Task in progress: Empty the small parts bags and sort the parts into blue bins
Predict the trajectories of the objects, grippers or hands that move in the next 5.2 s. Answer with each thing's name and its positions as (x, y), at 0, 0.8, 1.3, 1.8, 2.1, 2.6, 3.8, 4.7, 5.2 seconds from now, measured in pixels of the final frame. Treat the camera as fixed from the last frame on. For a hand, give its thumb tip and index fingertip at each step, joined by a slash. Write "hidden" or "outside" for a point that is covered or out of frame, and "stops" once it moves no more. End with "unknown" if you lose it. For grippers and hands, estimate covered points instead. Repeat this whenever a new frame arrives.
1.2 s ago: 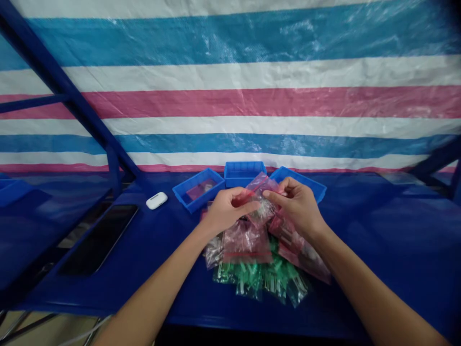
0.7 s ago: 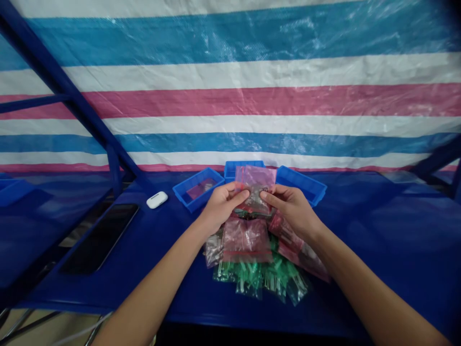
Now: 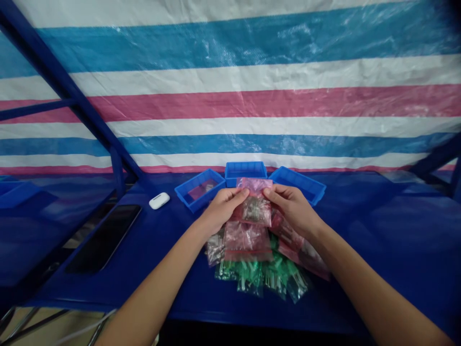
pink parts bag: (254, 201) (243, 186) (246, 201) (249, 200) (244, 190) (259, 218) (204, 170) (206, 187) (203, 188)
left hand: (249, 190)/(251, 202) (243, 191)/(245, 182) (239, 183)/(239, 181) (243, 187)/(243, 185) (243, 189)/(241, 187) (254, 197)/(254, 208) (206, 172)/(204, 173) (204, 186)/(203, 191) (221, 181)/(217, 185)
right hand: (266, 191)/(264, 200) (266, 189)/(263, 194) (264, 192)/(259, 193) (269, 189)/(265, 191) (259, 197)/(257, 196) (263, 194)/(258, 198) (264, 189)/(260, 195) (260, 195)/(259, 204) (263, 209)/(259, 196)

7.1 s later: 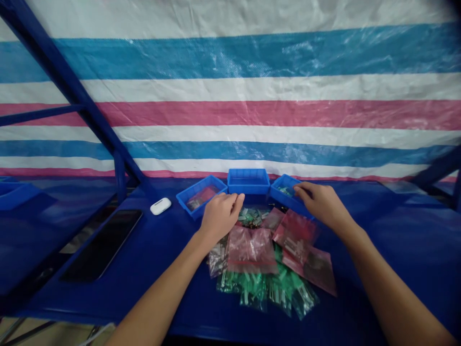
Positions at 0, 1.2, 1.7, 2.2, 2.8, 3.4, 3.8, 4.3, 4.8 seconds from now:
pink parts bag: (295, 231) (279, 221) (256, 196) (251, 200) (247, 208) (221, 188) (208, 191) stops
left hand: (243, 199)/(237, 211) (258, 209)/(264, 208) (256, 205)/(254, 200) (258, 209)/(255, 210) (239, 191)/(243, 200) (221, 184)/(218, 186) (212, 187)/(213, 186) (207, 189)/(213, 191) (198, 196)/(209, 196)
right hand: (296, 190)/(292, 192) (283, 201)/(282, 199) (266, 208)/(265, 207) (266, 205)/(262, 204) (266, 205)/(266, 213) (268, 203)/(262, 209) stops

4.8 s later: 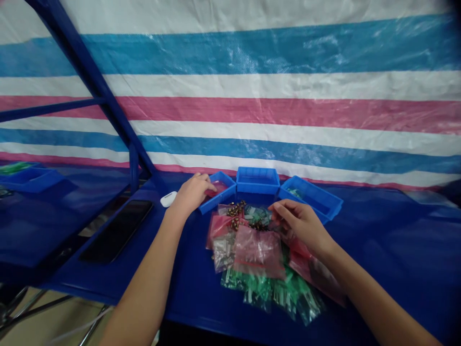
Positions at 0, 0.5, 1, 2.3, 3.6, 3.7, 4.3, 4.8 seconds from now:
pink parts bag: (298, 247) (298, 247) (298, 247) (296, 227) (268, 216) (272, 209) (272, 206) (267, 205)
left hand: (206, 191)/(216, 192) (209, 191)/(216, 190) (200, 196)/(218, 193) (258, 201)/(260, 197) (261, 209)/(259, 208) (263, 209)/(263, 204) (270, 212)/(268, 206) (261, 204)/(259, 208)
right hand: (276, 205)/(270, 211) (275, 206)/(270, 212) (274, 206)/(269, 213) (291, 207)/(282, 190) (283, 210)/(278, 213) (283, 207)/(280, 206) (280, 205)/(275, 202) (282, 200)/(280, 208)

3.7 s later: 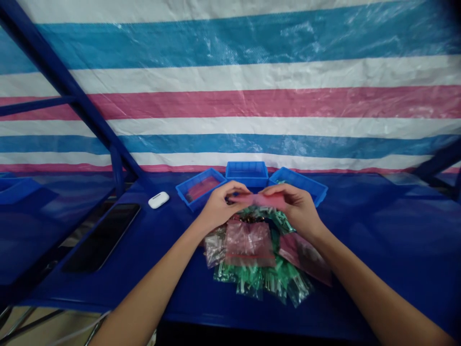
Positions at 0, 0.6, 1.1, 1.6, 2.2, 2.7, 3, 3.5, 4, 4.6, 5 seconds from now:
pink parts bag: (258, 201) (258, 198) (253, 198) (251, 222) (260, 197) (212, 166) (206, 184) (207, 183) (201, 187) stops
pink parts bag: (249, 243) (249, 243) (249, 243) (249, 243) (249, 243) (249, 243) (249, 243) (249, 243) (249, 243) (251, 233) (247, 216)
left hand: (251, 202)/(251, 197) (258, 204)/(256, 199) (249, 197)/(247, 201) (256, 213)/(255, 208) (253, 199)/(253, 190) (216, 175)/(213, 176) (200, 181)/(201, 184) (211, 185)/(200, 188) (213, 184)/(204, 195) (246, 209)/(245, 201) (249, 198)/(242, 209)
right hand: (269, 198)/(267, 197) (266, 197)/(262, 194) (268, 191)/(268, 199) (266, 194)/(258, 198) (273, 191)/(269, 191) (272, 190)/(267, 186) (265, 195)/(261, 198) (264, 197)/(260, 201) (267, 194)/(264, 200) (257, 218)/(263, 217) (258, 207)/(262, 203)

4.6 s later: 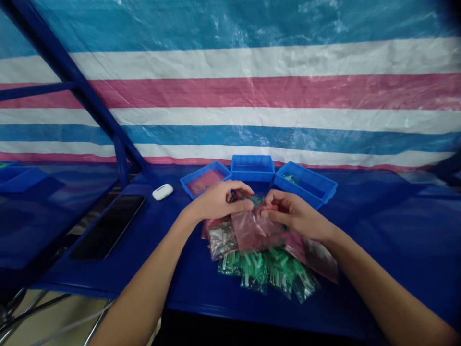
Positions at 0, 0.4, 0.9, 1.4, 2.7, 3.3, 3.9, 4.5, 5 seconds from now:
pink parts bag: (257, 228) (254, 211) (259, 191) (265, 183) (265, 191) (258, 198) (207, 176) (214, 177) (210, 179)
left hand: (253, 204)/(251, 195) (255, 192)/(247, 203) (260, 198)/(257, 192) (257, 191)/(253, 196) (253, 200)/(264, 197) (253, 189)/(250, 187) (202, 169)/(190, 158) (209, 170)/(203, 165) (232, 177)/(228, 174)
right hand: (263, 213)/(270, 213) (265, 202)/(268, 198) (267, 196)/(264, 201) (275, 188)/(273, 193) (279, 198)/(276, 198) (264, 200)/(270, 174) (272, 190)/(275, 173) (278, 193)/(272, 189) (272, 210)/(267, 198)

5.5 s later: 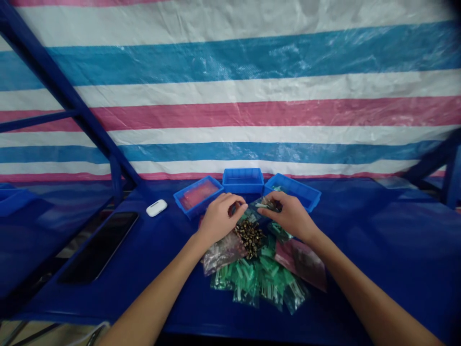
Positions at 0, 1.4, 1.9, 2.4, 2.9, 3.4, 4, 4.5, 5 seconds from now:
small clear bag of green parts: (265, 204) (249, 207) (278, 196) (278, 196) (278, 196) (278, 196) (278, 196) (278, 196) hidden
small green parts bag: (279, 231) (279, 231) (279, 231) (282, 225) (252, 213) (249, 210) (248, 208) (300, 180) (292, 191)
left hand: (246, 206)/(247, 203) (246, 203)/(246, 202) (233, 195)/(236, 198) (234, 196)/(237, 200) (254, 211)/(250, 216) (248, 204)/(243, 216) (250, 211)/(245, 218) (239, 201)/(236, 213) (234, 199)/(235, 197)
right hand: (259, 210)/(264, 210) (259, 205)/(259, 204) (284, 195)/(281, 195) (281, 227)/(279, 222) (259, 209)/(264, 211) (254, 212)/(262, 221) (253, 213)/(252, 214) (298, 183)/(299, 183) (290, 190)/(286, 189)

